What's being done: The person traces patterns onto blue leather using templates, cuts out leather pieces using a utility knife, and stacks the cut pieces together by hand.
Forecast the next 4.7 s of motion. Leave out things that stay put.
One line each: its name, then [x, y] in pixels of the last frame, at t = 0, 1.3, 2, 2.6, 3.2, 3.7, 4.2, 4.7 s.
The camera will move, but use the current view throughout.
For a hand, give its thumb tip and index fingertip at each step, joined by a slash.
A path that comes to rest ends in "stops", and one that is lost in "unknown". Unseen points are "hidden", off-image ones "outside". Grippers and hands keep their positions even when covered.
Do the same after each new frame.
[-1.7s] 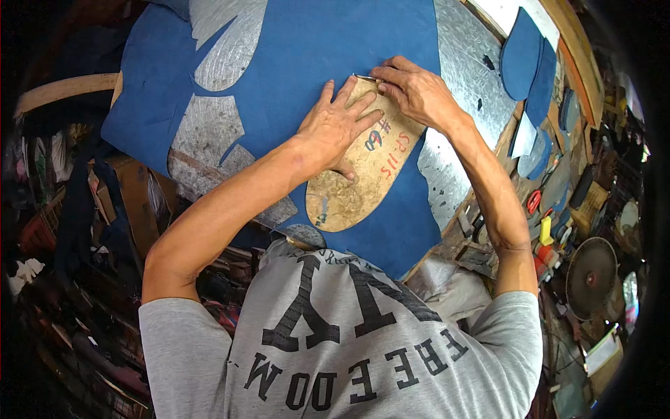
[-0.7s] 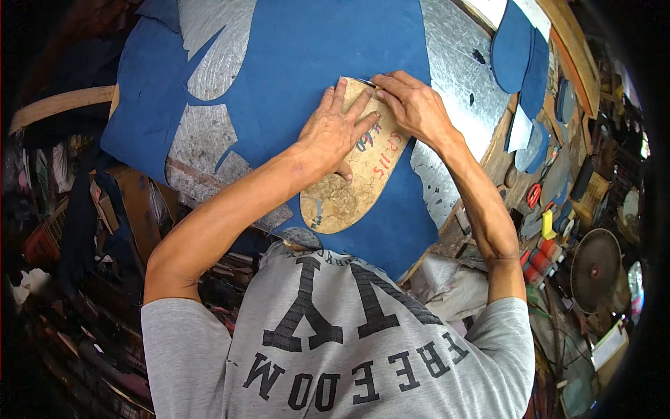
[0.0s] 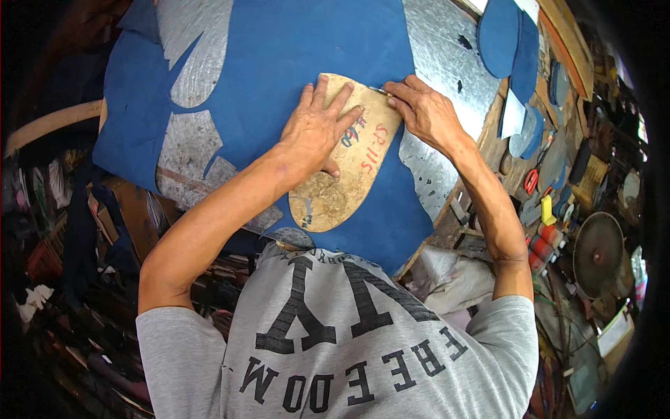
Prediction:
tan pattern template: [343, 157] [341, 156] [339, 155] [341, 153] [348, 154] [346, 156] [344, 160] [341, 170]
metal utility knife: [380, 91] [406, 125] [392, 153] [348, 229] [316, 246] [298, 267] [325, 262] [357, 270]
single blue leather cutout: hidden hidden hidden hidden hidden hidden [335, 164] [301, 192]
left hand: [334, 169]/[360, 107] [341, 167]/[390, 119] [340, 168]/[387, 120] [342, 166]/[387, 117] [347, 167]/[386, 118] [293, 206]/[292, 202] [303, 185]/[322, 175] [308, 158]/[323, 142]
right hand: [395, 98]/[390, 86] [402, 130]/[413, 120] [388, 158]/[397, 148] [345, 226]/[359, 217] [316, 239]/[330, 235] [319, 257]/[321, 238] [348, 239]/[348, 232] [356, 246]/[358, 240]

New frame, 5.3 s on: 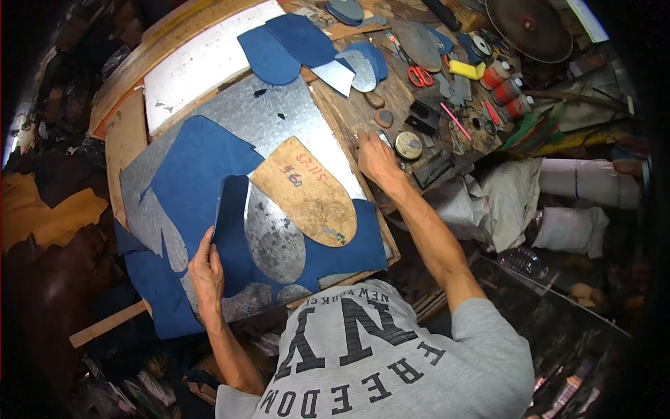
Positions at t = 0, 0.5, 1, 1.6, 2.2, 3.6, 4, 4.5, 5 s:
single blue leather cutout: [232, 233] [249, 102] [273, 58] [262, 52] [208, 237] hidden hidden hidden hidden
stack of blue leather cutouts: [268, 56] [268, 56] [273, 57] [262, 51] [207, 237] [215, 249] stops
stack of blue leather cutouts: [303, 40] [303, 40] [309, 42] [296, 28] [283, 188] [300, 218] [295, 209] [284, 234] [280, 238]
left hand: [211, 247]/[207, 230] [224, 126]/[215, 121] [257, 66]/[241, 63] [251, 48]/[247, 46] [187, 247]/[185, 241] [260, 218]/[260, 205] [254, 220]/[255, 200] [248, 216]/[249, 191] [252, 199]/[256, 183]
right hand: [362, 147]/[364, 137] [299, 128]/[301, 112] [329, 42]/[333, 35] [309, 22]/[309, 16] [307, 174]/[309, 156] [365, 226]/[365, 206] [359, 226]/[365, 210] [325, 277]/[329, 260] [311, 291]/[316, 278]

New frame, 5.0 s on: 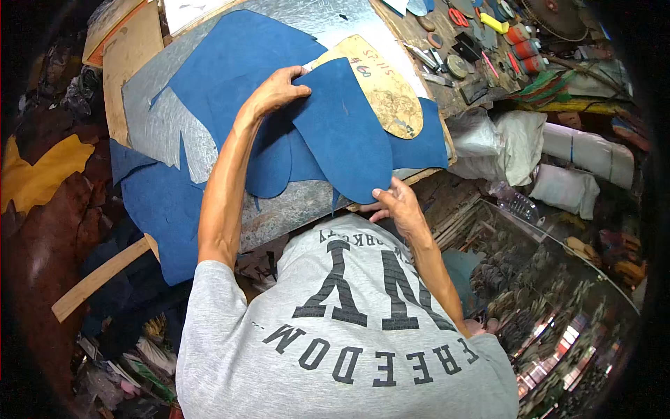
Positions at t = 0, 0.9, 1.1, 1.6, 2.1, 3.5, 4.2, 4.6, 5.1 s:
stack of blue leather cutouts: [343, 129] [330, 128] [330, 128] [330, 128] [330, 128] [325, 121] [335, 138] [330, 127] [330, 127]
thin silver marking pen: hidden hidden [426, 59] [350, 141] [345, 151] [382, 116] [348, 161] [377, 139] [388, 156]
left hand: [307, 90]/[309, 77] [364, 141]/[338, 116] [373, 165]/[347, 140] [373, 187]/[341, 170] [374, 183]/[343, 170] [376, 180]/[357, 161] [312, 187]/[304, 180] [345, 177]/[320, 160] [282, 168]/[263, 146]
right hand: [376, 189]/[373, 179] [420, 71]/[424, 71] [424, 68]/[428, 66] [354, 142]/[348, 136] [350, 150]/[347, 145] [385, 119]/[382, 118] [353, 158]/[351, 154] [383, 140]/[381, 136] [392, 158]/[385, 151]

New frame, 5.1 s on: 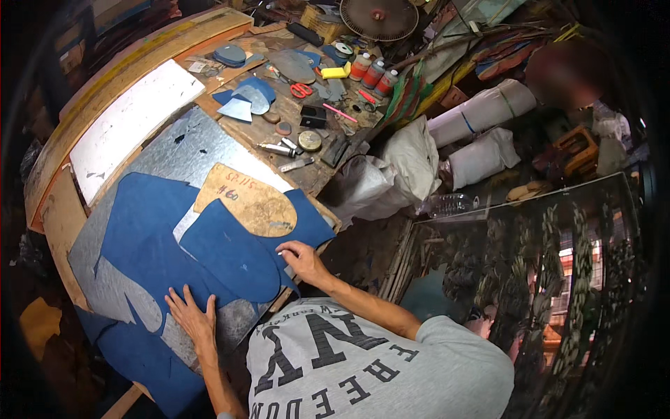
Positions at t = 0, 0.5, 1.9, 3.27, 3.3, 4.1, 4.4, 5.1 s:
stack of blue leather cutouts: [167, 267] [167, 267] [167, 281] [172, 289] [172, 289] [179, 280] [179, 286] [179, 286]
stack of blue leather cutouts: [232, 251] [232, 251] [232, 251] [232, 251] [232, 251] [232, 255] [224, 259] [184, 283]
thin silver marking pen: [283, 252] [226, 267] [195, 276] [266, 188] [275, 178] hidden hidden hidden
left hand: [210, 298]/[188, 287] [210, 297]/[194, 283] [190, 299]/[178, 288] [191, 302]/[169, 293] [183, 300]/[160, 293] [163, 276]/[148, 281] [168, 285]/[151, 275] [187, 289]/[171, 268]
right hand: [286, 253]/[279, 250] [230, 267]/[224, 265] [197, 277]/[195, 274] [264, 199]/[262, 196] [271, 187]/[270, 184] [256, 249]/[261, 226] [239, 245]/[238, 235] [218, 258]/[201, 215]

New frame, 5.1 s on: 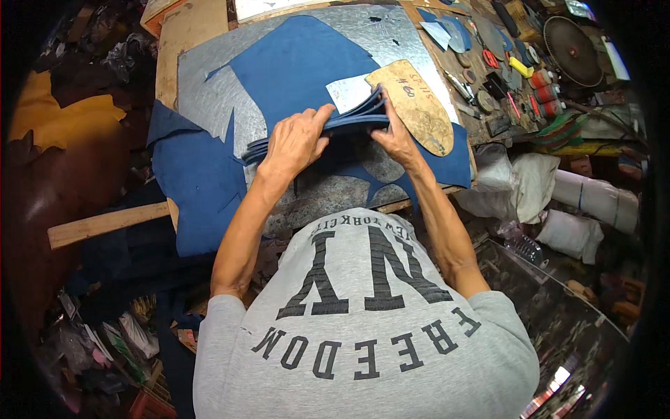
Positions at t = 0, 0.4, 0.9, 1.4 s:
stack of blue leather cutouts: [319, 128] [315, 127] [315, 117] [326, 110]
left hand: [328, 135]/[329, 106] [340, 134]/[337, 102] [266, 144]/[260, 129] [275, 137]/[268, 118]
right hand: [374, 130]/[384, 85] [372, 123]/[369, 84] [372, 116]/[372, 98] [380, 120]/[380, 94]

